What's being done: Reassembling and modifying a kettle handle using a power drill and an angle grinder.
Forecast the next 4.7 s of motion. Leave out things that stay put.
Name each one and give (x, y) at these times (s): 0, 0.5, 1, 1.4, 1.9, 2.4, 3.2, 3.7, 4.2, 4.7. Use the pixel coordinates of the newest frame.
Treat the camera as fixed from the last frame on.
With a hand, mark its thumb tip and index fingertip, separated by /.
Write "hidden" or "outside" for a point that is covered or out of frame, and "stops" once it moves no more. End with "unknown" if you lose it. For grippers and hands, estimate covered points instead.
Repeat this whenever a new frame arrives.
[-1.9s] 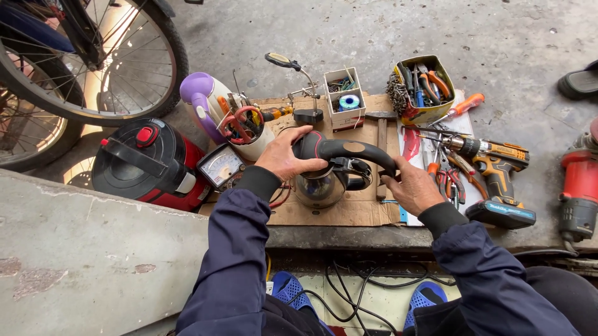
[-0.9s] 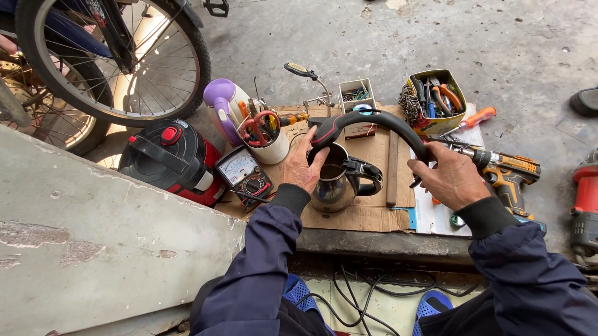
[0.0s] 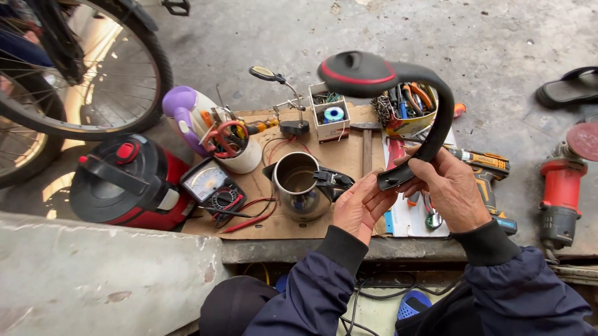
black kettle handle cover with red-trimmed lid: (435, 86) (431, 108) (435, 115) (431, 115) (439, 108) (427, 108) (332, 204) (319, 227) (319, 224) (312, 241)
left hand: (373, 178)/(378, 171) (373, 183)/(373, 174) (374, 186)/(371, 180) (371, 183)/(371, 179) (361, 202)/(360, 198) (329, 198)/(323, 197) (347, 222)/(356, 215) (336, 253)/(348, 243) (341, 253)/(351, 244) (330, 253)/(343, 249)
right hand: (415, 162)/(409, 154) (399, 164)/(392, 157) (397, 166)/(389, 160) (397, 169)/(393, 165) (402, 169)/(398, 164) (420, 164)/(413, 161) (374, 256)/(361, 276) (346, 294)/(344, 294) (351, 292)/(348, 297) (373, 279)/(353, 279)

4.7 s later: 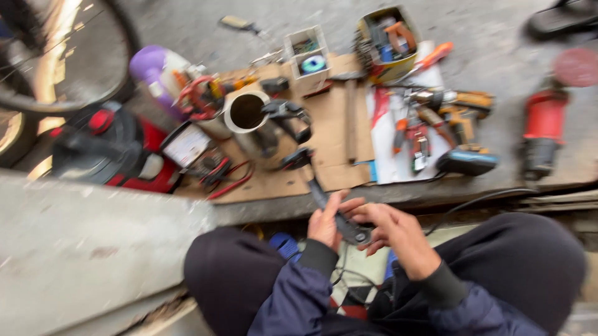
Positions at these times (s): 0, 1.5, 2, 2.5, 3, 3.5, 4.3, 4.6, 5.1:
black kettle handle cover with red-trimmed lid: (316, 189) (328, 123) (328, 135) (346, 127) (346, 127) (346, 127) (346, 127) (347, 123) (348, 135)
red angle grinder with sanding disc: (545, 117) (544, 131) (540, 136) (531, 148) (485, 204) (496, 229) (471, 249) (453, 250) (419, 248)
left hand: (334, 196)/(346, 193) (348, 154)/(340, 148) (339, 161)/(325, 156) (481, 220)/(462, 157) (464, 307)/(463, 307) (441, 320)/(460, 301) (368, 221)/(363, 217) (362, 176)/(342, 177) (366, 182)/(352, 181)
right hand: (375, 209)/(356, 214) (537, 127)/(542, 121) unknown

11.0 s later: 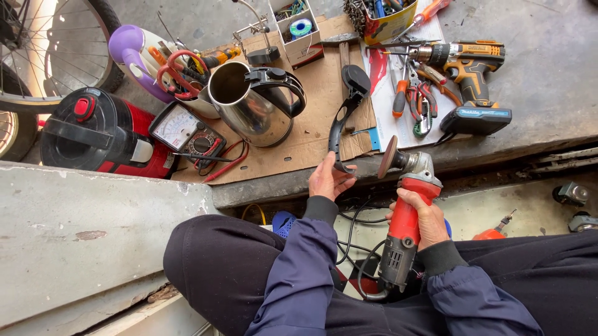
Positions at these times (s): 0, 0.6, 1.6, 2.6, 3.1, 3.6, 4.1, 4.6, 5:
left hand: (333, 154)/(338, 159) (346, 163)/(343, 161) stops
right hand: (401, 192)/(407, 195) (393, 189)/(400, 194) (388, 192)/(396, 192) stops

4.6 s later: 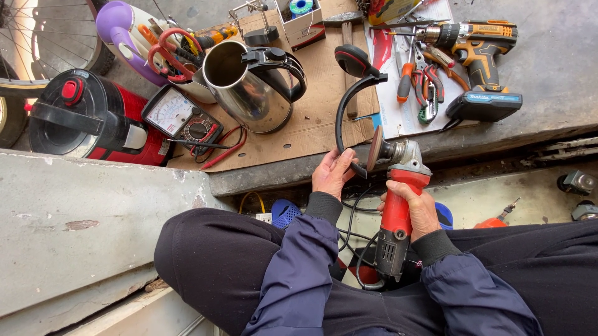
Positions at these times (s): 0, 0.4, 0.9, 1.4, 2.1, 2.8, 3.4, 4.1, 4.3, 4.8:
black kettle handle cover with red-trimmed lid: (345, 98) (345, 99) (345, 99) (346, 99) (343, 95) (321, 102) (338, 61) (335, 67) (330, 81) (319, 115)
red angle grinder with sanding disc: (399, 206) (399, 206) (398, 206) (398, 206) (401, 206) (416, 203) (427, 199) (430, 199) (423, 197) (420, 197)
left hand: (351, 152)/(343, 147) (352, 153)/(343, 147) (352, 152)/(344, 147) (352, 153)/(344, 148) (350, 152)/(345, 146) (335, 121)/(336, 122) (383, 68)/(378, 75) (391, 60)/(382, 73) (377, 66)/(367, 79) (351, 93)/(353, 101)
right hand: (390, 184)/(396, 184) (389, 184)/(396, 184) (390, 184)/(396, 184) (389, 184)/(395, 184) (392, 182)/(399, 182) (414, 179)/(417, 182) (430, 176)/(425, 175) (432, 176)/(426, 177) (423, 174)/(416, 175) (418, 174)/(413, 176)

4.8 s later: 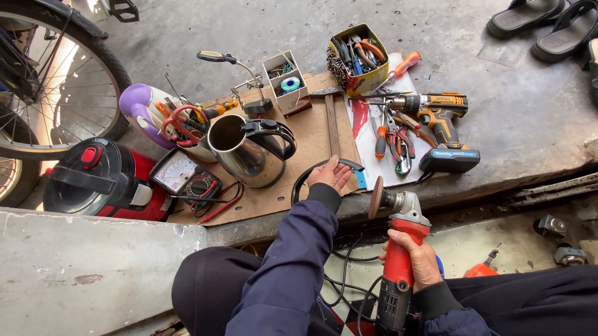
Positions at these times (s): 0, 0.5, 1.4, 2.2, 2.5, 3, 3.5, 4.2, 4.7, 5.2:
black kettle handle cover with red-trimmed lid: (304, 176) (263, 199) (281, 255) (333, 226) (330, 248) (320, 260) (311, 257) stops
red angle grinder with sanding disc: (401, 256) (405, 259) (394, 267) (415, 265) (410, 265) (406, 267) (397, 267) (390, 269) stops
left hand: (332, 156)/(335, 163) (323, 160)/(323, 159) (264, 265)/(260, 242) (337, 209)/(335, 202) (339, 196)/(333, 185) (328, 194)/(327, 193) (331, 197)/(330, 192) (337, 200)/(335, 193) stops
right hand: (396, 234)/(393, 234) (402, 236)/(399, 238) (393, 242)/(388, 241) (417, 240)/(411, 237) (410, 241)/(403, 241) (400, 245)/(396, 244) (387, 245)/(383, 251) (378, 248)/(376, 251) stops

